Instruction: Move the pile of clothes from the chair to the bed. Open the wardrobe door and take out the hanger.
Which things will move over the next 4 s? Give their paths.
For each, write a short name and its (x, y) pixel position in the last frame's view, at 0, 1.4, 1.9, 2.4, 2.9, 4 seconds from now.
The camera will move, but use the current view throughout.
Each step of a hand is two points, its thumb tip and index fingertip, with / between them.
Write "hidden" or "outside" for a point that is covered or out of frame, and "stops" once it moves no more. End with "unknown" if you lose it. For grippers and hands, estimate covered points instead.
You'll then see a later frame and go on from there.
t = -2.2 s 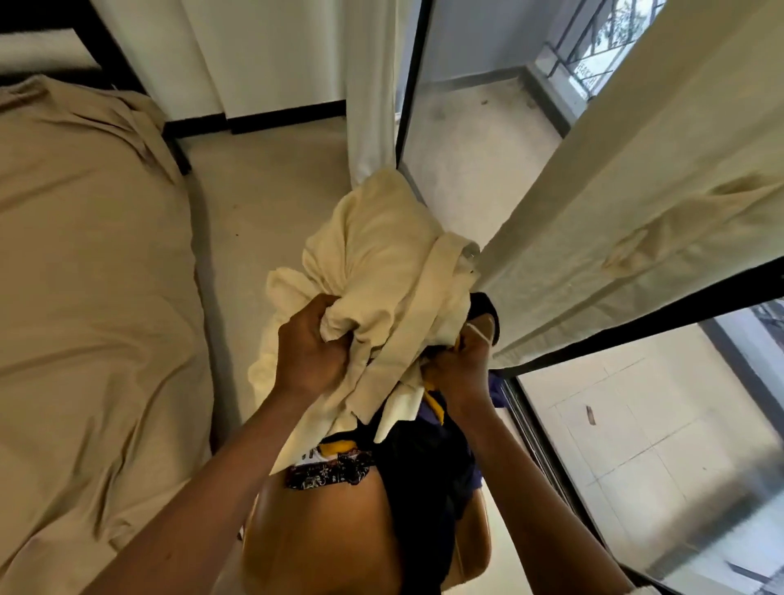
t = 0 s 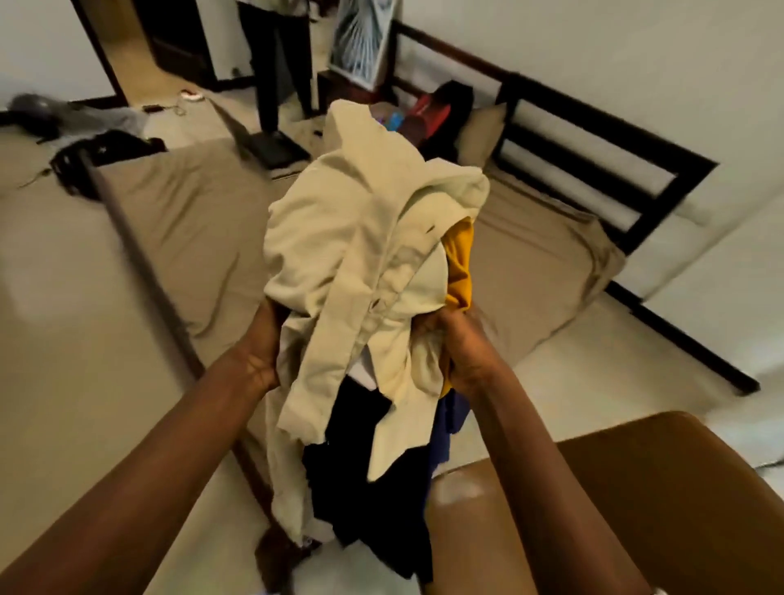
cream white shirt: (365, 252) (284, 363) (278, 363) (278, 363) hidden hidden
pile of dark and yellow clothes: (380, 454) (338, 333) (315, 343) (315, 343) hidden hidden
left hand: (303, 268)/(342, 283) (256, 352)/(243, 342) (139, 405)/(55, 390) unknown
right hand: (416, 317)/(399, 291) (317, 346)/(320, 328) (213, 395)/(204, 362) outside unknown

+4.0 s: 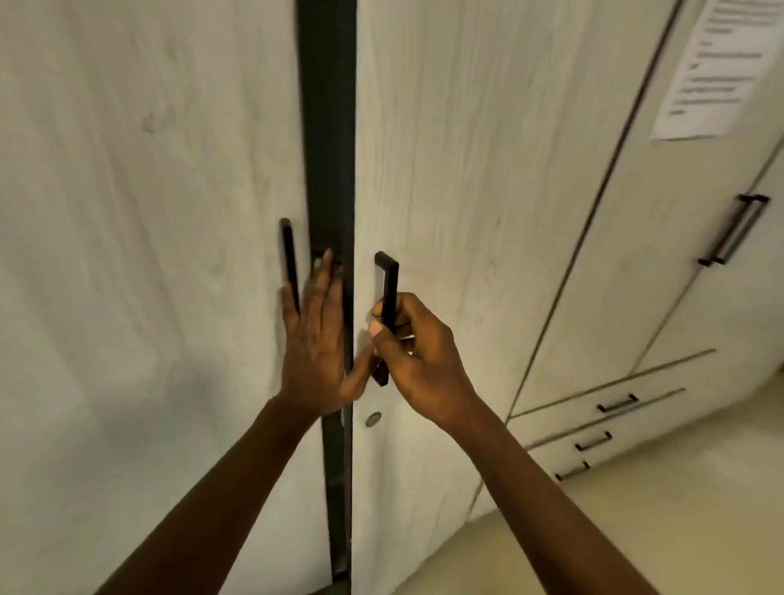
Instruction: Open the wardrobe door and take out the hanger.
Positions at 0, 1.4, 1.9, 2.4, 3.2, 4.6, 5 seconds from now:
light wood wardrobe door: (466, 245) (672, 305) (535, 364) stops
light wood wardrobe door: (147, 270) (147, 270) (147, 270) (147, 270) (175, 301) hidden hidden
left hand: (379, 327)/(348, 269) outside (719, 448)/(688, 403) (356, 293)/(341, 248) (345, 309)/(292, 299) unknown
right hand: (371, 320)/(370, 312) outside outside (373, 325)/(366, 290) (296, 409)/(299, 377) unknown

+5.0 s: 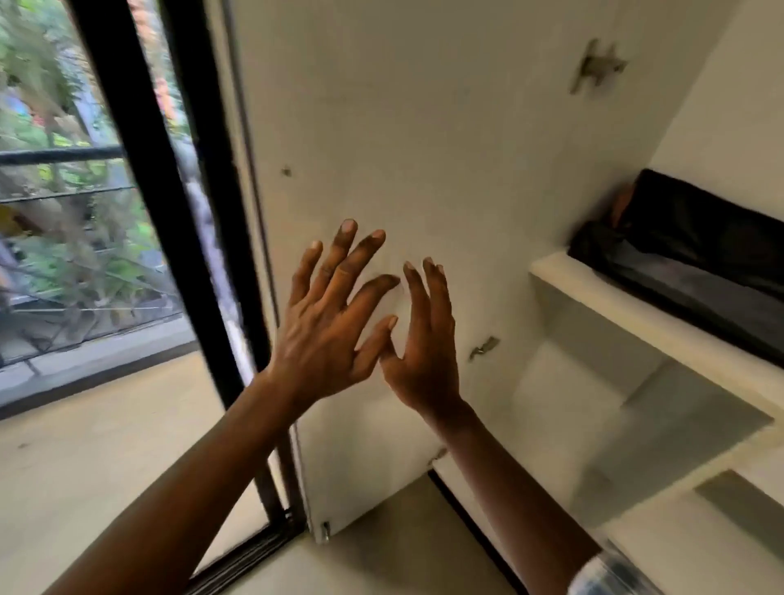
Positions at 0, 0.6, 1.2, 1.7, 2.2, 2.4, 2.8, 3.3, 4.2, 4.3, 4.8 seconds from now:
left hand: (390, 313)/(387, 275) outside outside outside outside outside outside outside unknown
right hand: (377, 316)/(408, 267) outside outside outside outside outside outside outside unknown

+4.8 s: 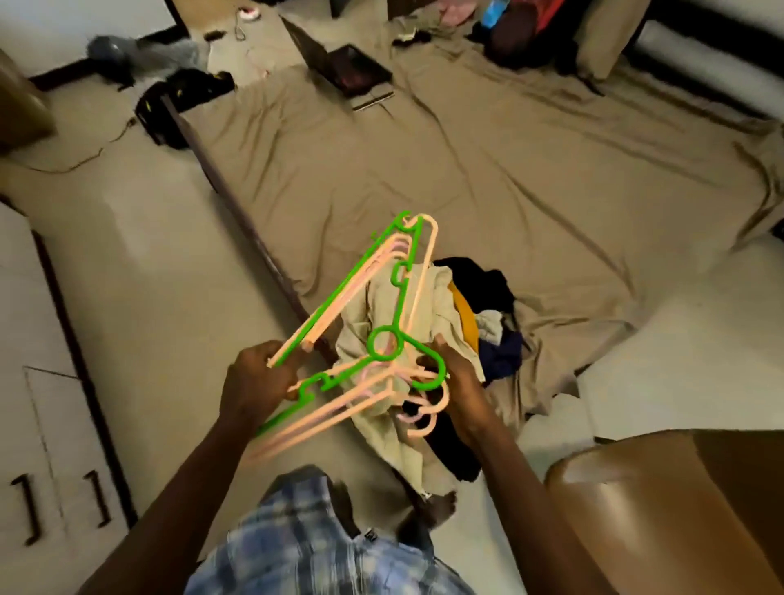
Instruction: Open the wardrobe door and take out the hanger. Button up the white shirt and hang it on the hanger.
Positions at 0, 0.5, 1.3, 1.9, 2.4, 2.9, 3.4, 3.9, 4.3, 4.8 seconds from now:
cream white shirt: (410, 331) (410, 331) (388, 315) (335, 255) (316, 220) (282, 195) (228, 165) (191, 99) (173, 21) (366, 263)
green plastic hanger: (361, 325) (327, 259) (347, 252) stops
bunch of pink and peach hangers: (374, 343) (322, 260) (348, 254) (340, 266) stops
left hand: (307, 344)/(297, 368) (285, 249)/(274, 268) (324, 261)/(313, 253) (363, 205)/(375, 195) (354, 118)/(372, 133) (324, 105)/(350, 93) (262, 131)/(279, 121) (255, 71)/(268, 82) outside (458, 190)/(460, 191)
right hand: (419, 343)/(412, 362) (348, 258)/(358, 264) (395, 294)/(395, 297) (384, 181)/(384, 178) (347, 176)/(387, 167) (430, 57)/(406, 26) (380, 7)/(342, 4) outside/(295, 29) (238, 52)/(264, 48) (469, 345)/(459, 349)

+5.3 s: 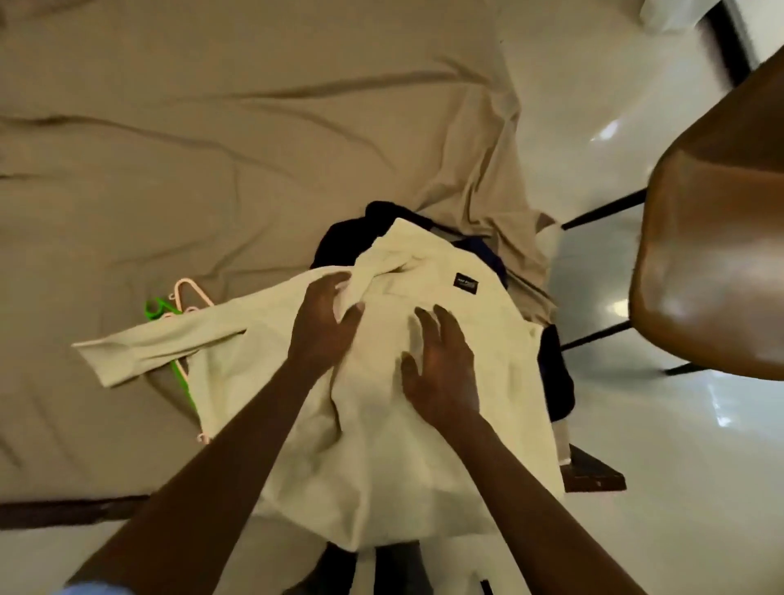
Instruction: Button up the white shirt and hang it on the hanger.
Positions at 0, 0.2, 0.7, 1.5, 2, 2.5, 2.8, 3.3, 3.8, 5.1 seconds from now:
cream white shirt: (398, 393) (398, 393) (364, 366) (404, 372) (404, 372) (404, 372) (404, 372) (404, 372) (404, 372) (405, 381)
green plastic hanger: (174, 356) (174, 356) (174, 356) (193, 363) (103, 353) (135, 308) (241, 347) (271, 337) (248, 291) (416, 309)
left hand: (362, 308)/(347, 280) (285, 367)/(268, 337) (240, 348)/(236, 332) (229, 354)/(235, 366) (142, 350)/(142, 332) (134, 329)/(150, 309) (249, 353)/(263, 328) (256, 365)/(265, 337) (224, 283)/(233, 274) (438, 270)/(434, 264)
right hand: (404, 355)/(423, 311) (342, 353)/(344, 300) (317, 349)/(327, 301) (327, 351)/(330, 305) (325, 354)/(328, 305) (322, 352)/(324, 307) (328, 349)/(330, 307) (323, 352)/(328, 307) (323, 350)/(329, 311) (427, 315)/(437, 314)

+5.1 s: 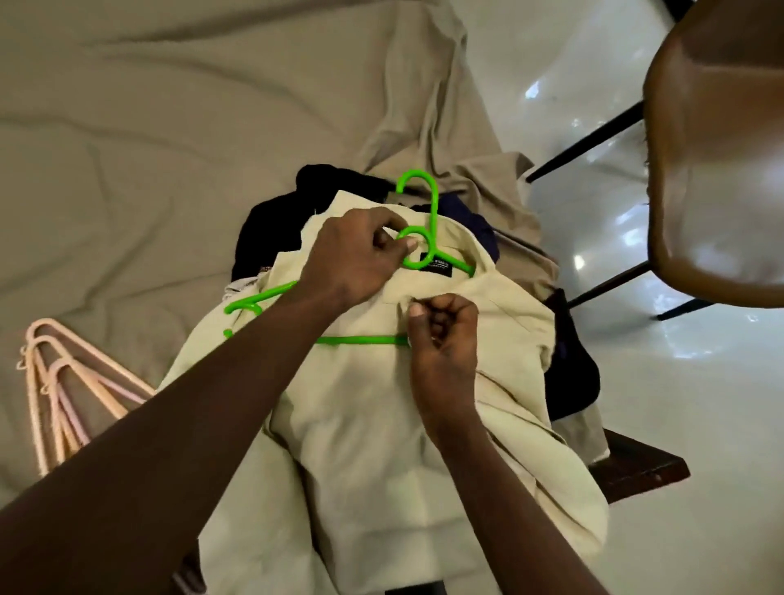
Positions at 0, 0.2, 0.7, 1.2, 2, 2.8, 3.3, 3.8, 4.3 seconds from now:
cream white shirt: (392, 399) (393, 394) (373, 391) (361, 397) (386, 411) (396, 401) (393, 406) (382, 419) (377, 419)
green plastic hanger: (392, 301) (389, 294) (385, 294) (391, 283) (415, 269) stops
left hand: (416, 238)/(406, 231) (278, 212)/(279, 224) (261, 209)/(251, 217) (208, 205)/(178, 224) (373, 302)/(341, 299) (409, 300)/(387, 289) (393, 287)/(389, 275) (420, 328)/(412, 323) (420, 323)/(411, 320)
right hand: (413, 306)/(426, 303) (374, 322)/(420, 295) (363, 298)/(417, 296) (338, 326)/(400, 286) (441, 317)/(436, 325) (419, 324)/(435, 320) (420, 319)/(421, 335) (415, 340)/(422, 336) (419, 345)/(420, 339)

